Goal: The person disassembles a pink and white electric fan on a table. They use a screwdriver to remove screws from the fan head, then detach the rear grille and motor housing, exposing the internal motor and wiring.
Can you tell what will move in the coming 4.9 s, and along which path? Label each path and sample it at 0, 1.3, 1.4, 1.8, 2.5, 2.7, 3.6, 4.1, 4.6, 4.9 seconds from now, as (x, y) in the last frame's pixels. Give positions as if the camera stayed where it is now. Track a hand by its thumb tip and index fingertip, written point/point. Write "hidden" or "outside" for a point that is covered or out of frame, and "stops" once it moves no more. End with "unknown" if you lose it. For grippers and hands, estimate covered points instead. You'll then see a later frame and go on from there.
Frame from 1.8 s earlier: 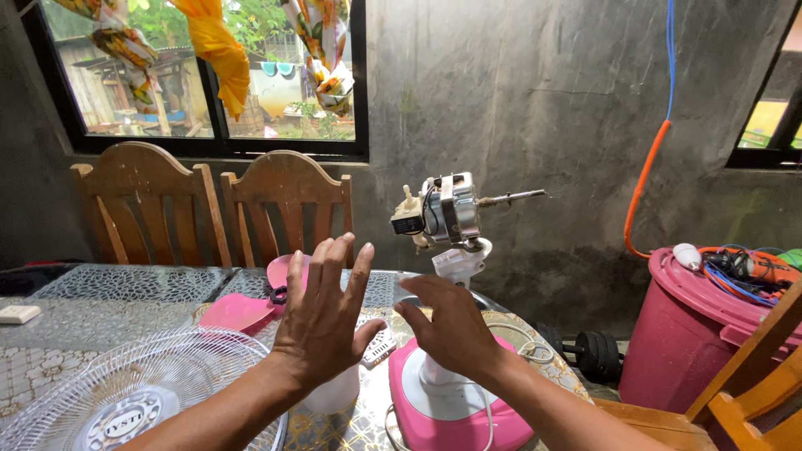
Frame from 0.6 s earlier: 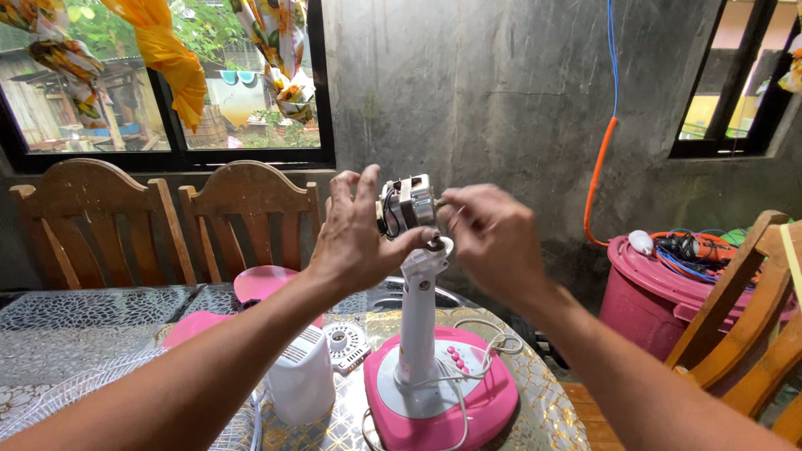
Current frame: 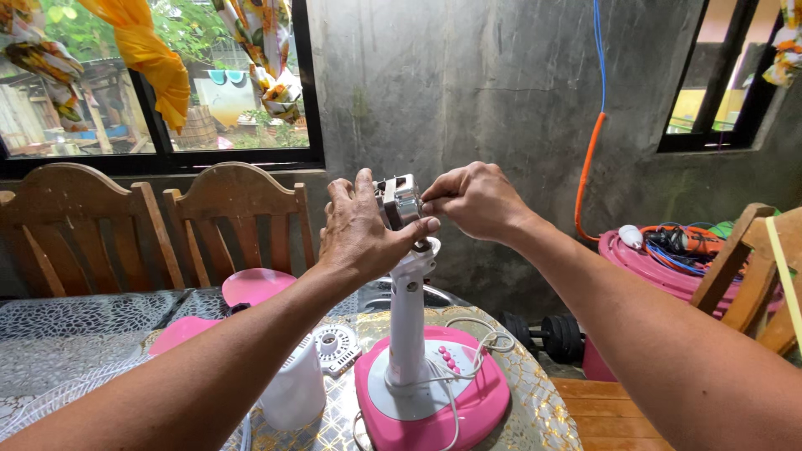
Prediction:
pink and white fan body with exposed motor: (409, 296) (413, 291) (412, 294) (410, 297) (394, 303) (389, 303) (380, 309) (373, 319) (377, 319) (382, 321)
left hand: (438, 230)/(366, 171) (431, 224)/(368, 186) (431, 224)/(365, 179) (432, 225)/(373, 195) (413, 230)/(372, 216) (411, 233)/(374, 215) (386, 236)/(365, 179) (323, 222)/(340, 235) (355, 250)/(357, 256) (379, 267)/(374, 275)
right hand: (428, 207)/(424, 198) (470, 169)/(452, 203) (499, 164)/(455, 199) (416, 307)/(410, 272) (373, 309)/(387, 303) (368, 311)/(384, 304) (369, 308)/(408, 273) (383, 267)/(388, 265) (416, 257)/(413, 262) (409, 264)/(401, 252)

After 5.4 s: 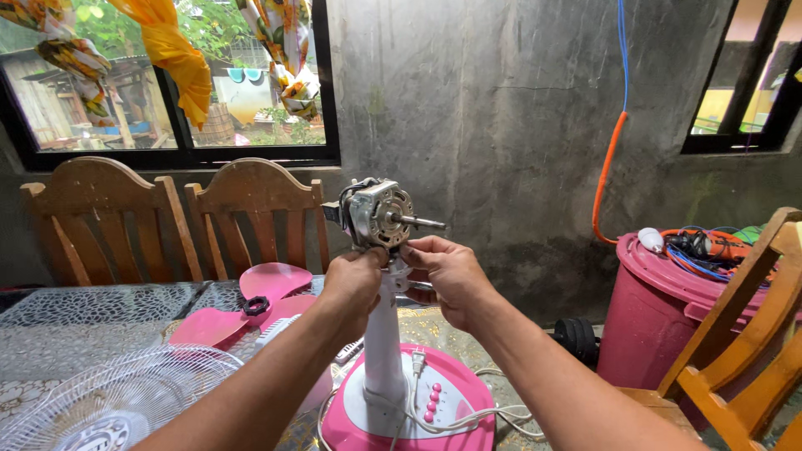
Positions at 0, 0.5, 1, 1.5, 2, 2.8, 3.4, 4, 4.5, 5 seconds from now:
pink and white fan body with exposed motor: (382, 311) (383, 313) (388, 314) (388, 313) (389, 312) (388, 310) (392, 310) (400, 306) stops
left hand: (384, 252)/(390, 258) (378, 253)/(386, 256) (378, 266)/(387, 258) (386, 267)/(376, 259) (377, 258)/(371, 264) (382, 252)/(359, 247) (414, 234)/(398, 223) (390, 217)/(407, 231) (383, 229)/(407, 242) (412, 281)/(413, 273)
right hand: (406, 245)/(404, 250) (427, 232)/(414, 255) (423, 244)/(411, 250) (410, 259)/(394, 261) (404, 264)/(392, 261) (398, 268)/(393, 249) (374, 292)/(391, 264) (363, 296)/(424, 278) (404, 306)/(417, 292) (420, 298)/(422, 294)

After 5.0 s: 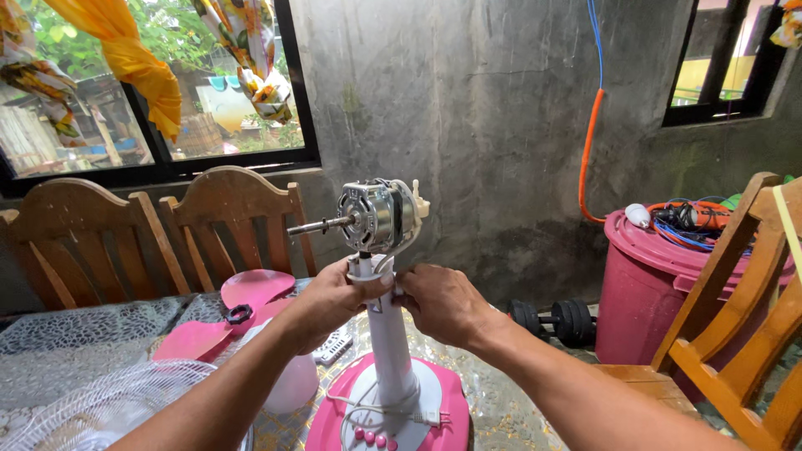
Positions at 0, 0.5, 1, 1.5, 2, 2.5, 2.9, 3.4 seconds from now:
left hand: (389, 283)/(392, 275) (392, 283)/(394, 279) (391, 283)/(393, 274) (393, 280)/(393, 275) (396, 282)/(394, 278) (388, 285)/(386, 281) (328, 402)/(309, 409) (301, 435)/(273, 445)
right hand: (401, 300)/(403, 294) (413, 286)/(412, 302) (397, 287)/(404, 298) (403, 293)/(408, 285) (405, 278)/(410, 301) (403, 293)/(414, 301) stops

